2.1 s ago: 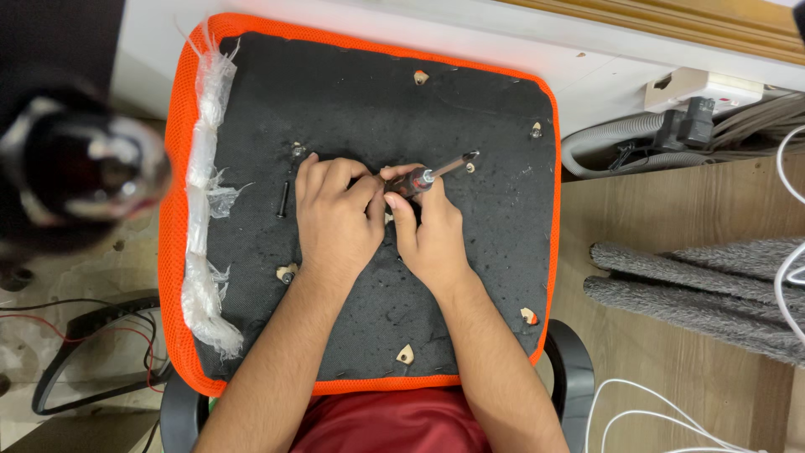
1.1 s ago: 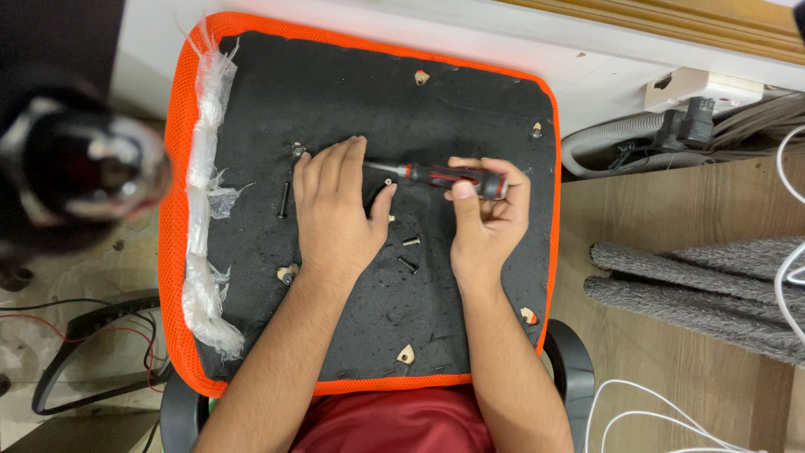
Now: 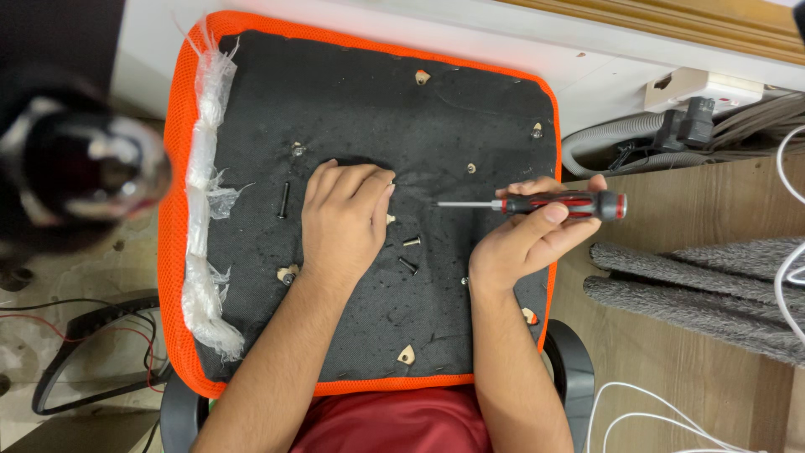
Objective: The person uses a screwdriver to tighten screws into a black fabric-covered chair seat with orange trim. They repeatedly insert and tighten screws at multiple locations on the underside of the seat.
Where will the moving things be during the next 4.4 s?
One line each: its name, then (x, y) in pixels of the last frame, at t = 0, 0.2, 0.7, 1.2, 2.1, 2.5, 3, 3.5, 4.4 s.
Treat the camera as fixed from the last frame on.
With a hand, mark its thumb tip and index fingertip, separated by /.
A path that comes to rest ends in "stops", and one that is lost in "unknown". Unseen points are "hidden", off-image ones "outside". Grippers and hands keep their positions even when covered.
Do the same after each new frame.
red and black screwdriver: (535, 204) (535, 205) (440, 198) (477, 220) (458, 223) (448, 225) (440, 185) (425, 178) (416, 166)
right hand: (561, 209)/(594, 181) (545, 203)/(590, 180) (419, 208)/(434, 203) (448, 210)/(467, 188) (428, 217)/(440, 194) (419, 216)/(430, 195) (410, 188)/(414, 175) (382, 179)/(397, 171) (385, 173)/(395, 171)

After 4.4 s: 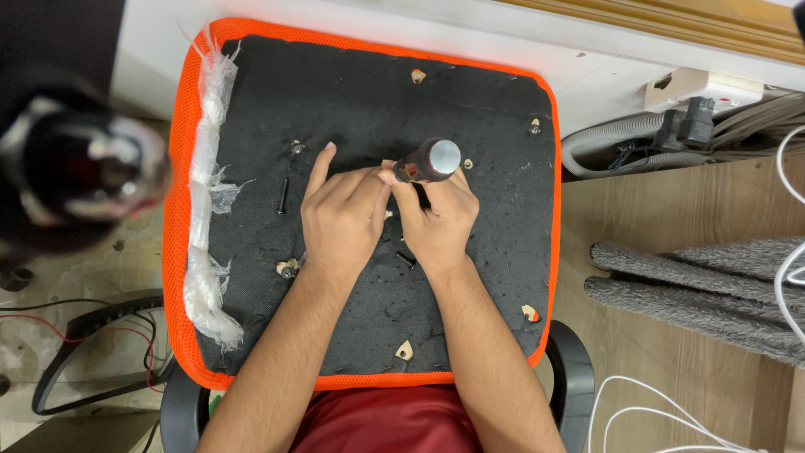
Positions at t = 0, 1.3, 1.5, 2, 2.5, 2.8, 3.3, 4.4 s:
red and black screwdriver: (418, 166) (469, 189) (562, 174) (562, 153) (560, 147) (543, 156) (522, 177) (434, 189)
small silver screw: (411, 239) (411, 239) (411, 239) (411, 239) hidden hidden hidden (411, 194)
left hand: (390, 177)/(384, 175) (394, 184)/(395, 165) (392, 181)/(395, 167) (394, 184)/(397, 167) (426, 245)/(425, 243) (424, 223)/(419, 219) (413, 214)/(417, 212) (402, 197)/(406, 190)
right hand: (387, 173)/(396, 171) (434, 190)/(448, 160) (524, 171)/(548, 145) (527, 156)/(540, 133) (527, 153)/(539, 129) (512, 163)/(523, 144) (490, 184)/(507, 160) (429, 205)/(441, 181)

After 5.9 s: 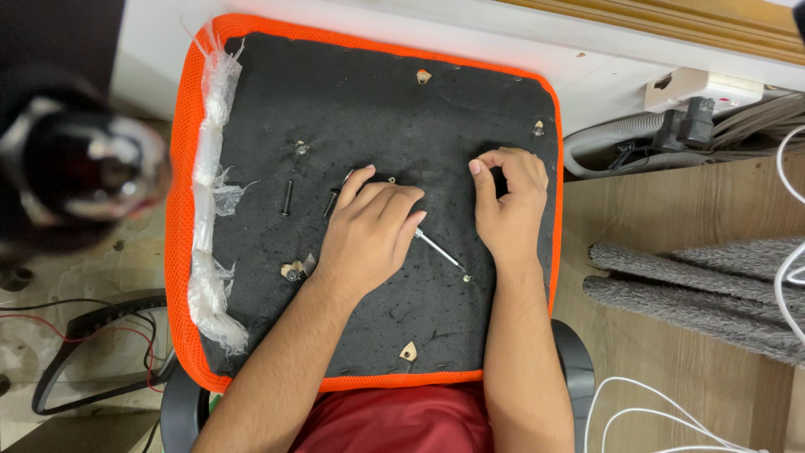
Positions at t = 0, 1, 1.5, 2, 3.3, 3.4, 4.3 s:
right hand: (474, 164)/(482, 164) (463, 163)/(479, 159) (457, 172)/(480, 153) (465, 170)/(481, 152) (470, 164)/(480, 161) stops

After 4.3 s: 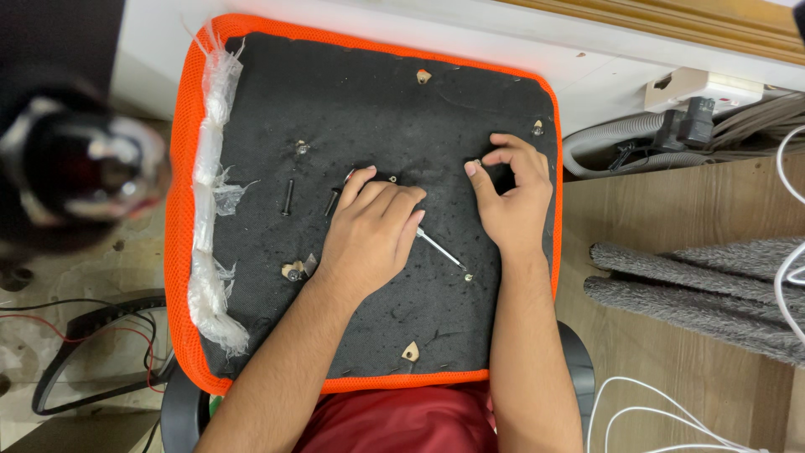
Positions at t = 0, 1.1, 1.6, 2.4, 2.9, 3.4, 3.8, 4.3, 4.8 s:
black chair seat with orange trim: (367, 206) (354, 209) (357, 206) (371, 211) (365, 219) (373, 221) (374, 221) (379, 225) (367, 233)
left hand: (420, 213)/(419, 196) (386, 175)/(384, 173) (405, 159)/(398, 159) (420, 178)/(404, 157) (383, 198)/(367, 174) (404, 186)/(386, 173) (416, 187)/(393, 173) (409, 207)/(378, 165) (180, 382)/(142, 360)
right hand: (472, 167)/(486, 161) (471, 158)/(480, 138) (467, 156)/(473, 131) (508, 175)/(512, 153) (527, 262)/(540, 239) (517, 278)/(537, 237) (517, 284)/(534, 244) (521, 281)/(538, 242) (551, 360)/(562, 332)

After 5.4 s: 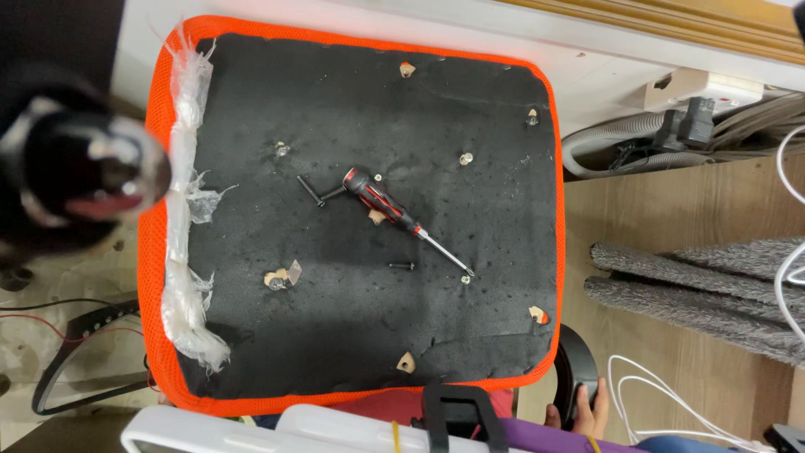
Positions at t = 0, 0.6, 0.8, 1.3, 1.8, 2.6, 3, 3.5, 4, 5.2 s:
red and black screwdriver: (402, 219) (402, 219) (402, 219) (402, 249) (562, 159) (560, 174) (514, 171) (515, 178) (529, 164) (508, 169)
small silver screw: (467, 159) (467, 159) (467, 159) (467, 159) (467, 159) (476, 194) hidden hidden hidden hidden
black chair seat with orange trim: (356, 211) (356, 211) (356, 211) (356, 211) (356, 211) (364, 238) (364, 238) (358, 235) stops
left hand: (221, 419)/(160, 385) (131, 388)/(99, 369) (267, 312)/(247, 278) (378, 213)/(377, 193) (462, 207)/(464, 180) (474, 201)/(468, 188) (463, 197)/(463, 187) (458, 190)/(457, 191) (467, 192)/(462, 187) (460, 217)/(464, 183)
right hand: (550, 394)/(588, 380) (519, 421)/(517, 405) (485, 359)/(484, 344) (385, 261)/(392, 233) (562, 173)/(548, 141) (585, 187)/(537, 164) (500, 185)/(494, 158) (480, 175)/(504, 161) (492, 171)/(507, 156) (474, 177)/(472, 174)

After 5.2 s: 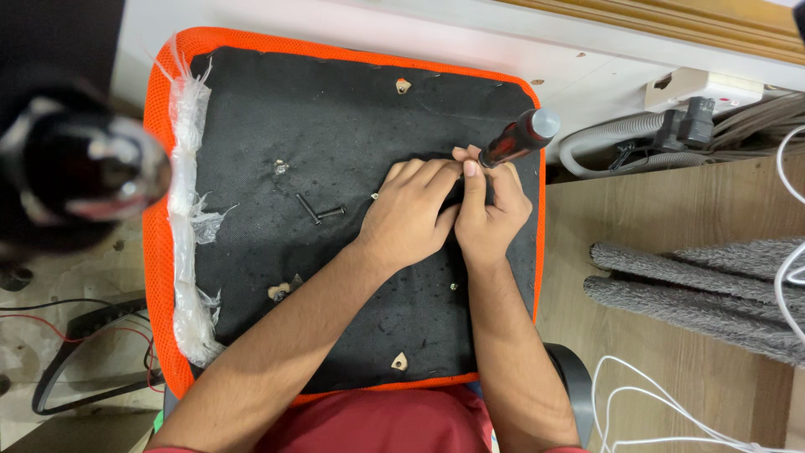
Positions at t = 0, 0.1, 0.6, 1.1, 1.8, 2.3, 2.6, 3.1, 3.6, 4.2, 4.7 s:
red and black screwdriver: (502, 148) (505, 148) (550, 135) (537, 150) (502, 123) (528, 133) (546, 144) (517, 154) (533, 154) (511, 161) (526, 176)
small silver screw: hidden hidden (458, 177) (474, 184) (455, 184) (449, 178) stops
left hand: (457, 203)/(461, 168) (458, 206)/(462, 169) (459, 207)/(461, 154) (470, 217)/(475, 169) (454, 214)/(456, 171) (447, 211)/(455, 163) (455, 213)/(458, 151) (454, 204)/(455, 157) (453, 206)/(451, 161) (452, 207)/(460, 161) (454, 205)/(456, 167)
right hand: (471, 162)/(469, 158) (469, 160)/(472, 164) (489, 154)/(497, 157) (491, 167)/(498, 171) (466, 167)/(478, 159) (473, 165)/(476, 156) (491, 164)/(496, 157) (473, 166)/(483, 166) (484, 165)/(480, 152) (473, 166)/(479, 165) (475, 162)/(471, 147)

